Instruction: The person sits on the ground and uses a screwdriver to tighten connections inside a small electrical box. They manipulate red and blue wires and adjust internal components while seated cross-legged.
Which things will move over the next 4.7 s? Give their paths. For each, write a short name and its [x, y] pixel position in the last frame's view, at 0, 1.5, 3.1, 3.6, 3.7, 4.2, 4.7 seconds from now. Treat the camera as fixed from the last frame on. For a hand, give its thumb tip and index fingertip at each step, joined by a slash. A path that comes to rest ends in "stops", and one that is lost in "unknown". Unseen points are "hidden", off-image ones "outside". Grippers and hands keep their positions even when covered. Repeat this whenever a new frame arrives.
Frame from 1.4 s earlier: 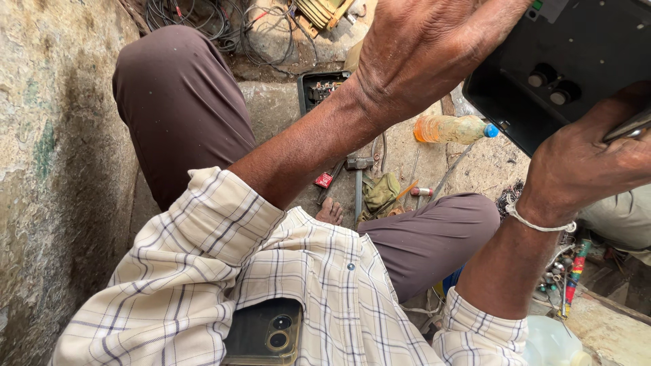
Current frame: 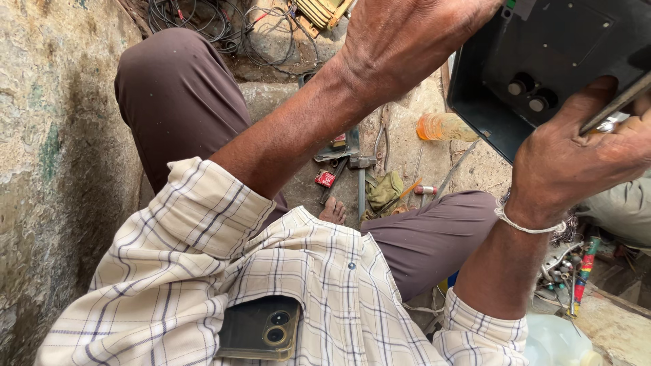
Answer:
grey metal electrical box cover: [544, 66] [517, 73] [508, 71] [503, 72] [500, 74] [408, 121] [346, 143]
yellow-handled screwdriver: [610, 124] [561, 123] [551, 121] [543, 122] [545, 122] [443, 142] [437, 142]
right hand: [601, 92]/[607, 87] [551, 97]/[581, 74] [541, 98]/[570, 77] [530, 100]/[559, 76] [532, 99]/[558, 76] [427, 121]/[445, 111] [362, 141]/[370, 135]

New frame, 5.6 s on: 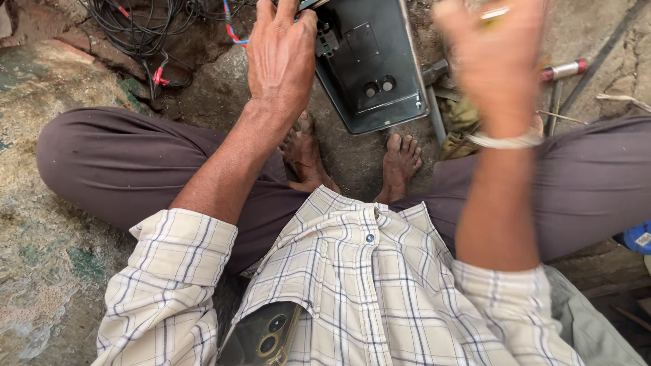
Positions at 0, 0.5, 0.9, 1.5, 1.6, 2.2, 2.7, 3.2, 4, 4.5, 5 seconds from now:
grey metal electrical box cover: [368, 61] [363, 60] [364, 56] [357, 61] [357, 58] [356, 55] [354, 57] [360, 60] [355, 66] [359, 64] [353, 66]
yellow-handled screwdriver: [492, 16] [389, 37] [393, 6] [383, 4] [383, 3] [382, 2] [380, 5] [382, 11] [378, 18] [380, 17] [387, 20]
blue wire: [230, 28] [232, 31] [232, 9] [232, 16] [232, 14] [231, 10] [227, 10] [232, 14] [232, 30] [234, 29] [240, 35]
left hand: [301, 32]/[302, 19] [304, 36]/[309, 25] [308, 37]/[311, 23] [304, 36]/[310, 17] [304, 37]/[310, 17] [305, 32]/[304, 28] [307, 37]/[307, 25] [309, 38]/[311, 21] [313, 39]/[308, 31] stops
right hand: [450, 12]/outside outside/[389, 7] [381, 13]/outside [361, 8]/[363, 3] [362, 9]/[363, 3] [357, 11]/[364, 1] [359, 11]/[364, 2] [363, 11]/outside [364, 19]/[367, 9] stops

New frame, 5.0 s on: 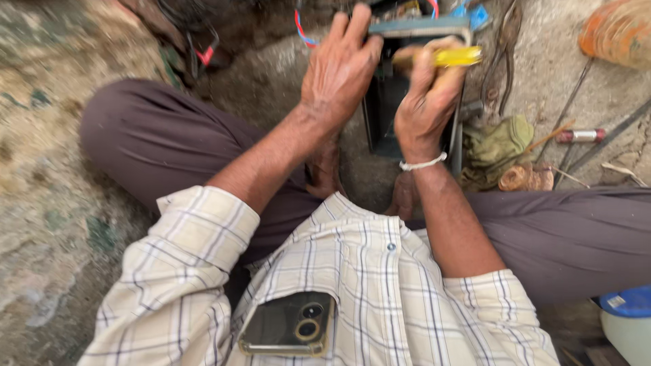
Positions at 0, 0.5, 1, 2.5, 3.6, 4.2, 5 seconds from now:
grey metal electrical box cover: [402, 89] [410, 83] [412, 83] hidden [411, 79] stops
yellow-handled screwdriver: [450, 57] [436, 53] [447, 51] [431, 46] [420, 44] stops
blue wire: [303, 36] [298, 37] [308, 21] hidden [382, 38] [379, 37] [381, 30]
right hand: [429, 54]/[432, 45] [412, 50]/[420, 41] [428, 42]/[427, 38] [410, 50]/[419, 36] [394, 46]/[407, 33] [406, 40]/[412, 28] [401, 44]/[407, 34]

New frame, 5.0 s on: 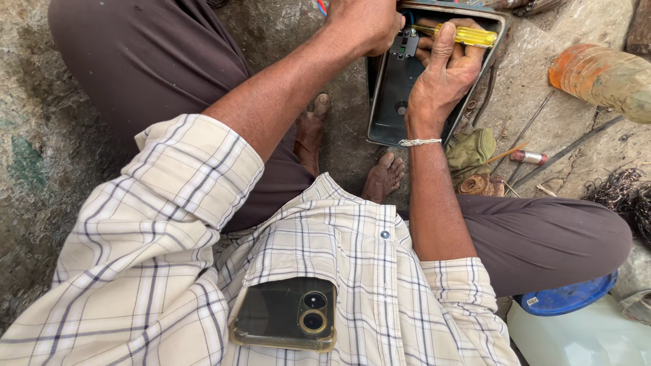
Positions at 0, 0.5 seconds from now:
blue wire: [407, 17] [327, 8]
left hand: [400, 20]/[385, 16] [407, 21]/outside

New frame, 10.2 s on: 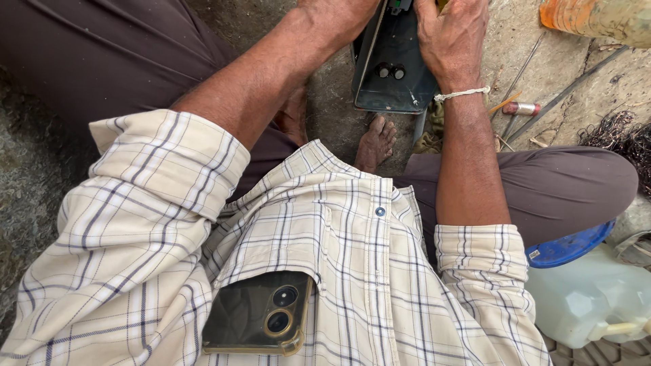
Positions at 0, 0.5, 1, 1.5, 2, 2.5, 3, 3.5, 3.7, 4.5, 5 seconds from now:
grey metal electrical box cover: hidden hidden hidden [421, 54] [483, 3] stops
yellow-handled screwdriver: [439, 5] [433, 13] [445, 9] [462, 4] [490, 16] [482, 49] [500, 72] [514, 62] [507, 65] hidden hidden
right hand: outside outside/[424, 11] outside outside outside [476, 39]/[487, 32] [485, 54]/[475, 60] [498, 58]/[494, 49] [495, 61]/[506, 40] [501, 71]/[505, 68] [486, 38]/[491, 36]

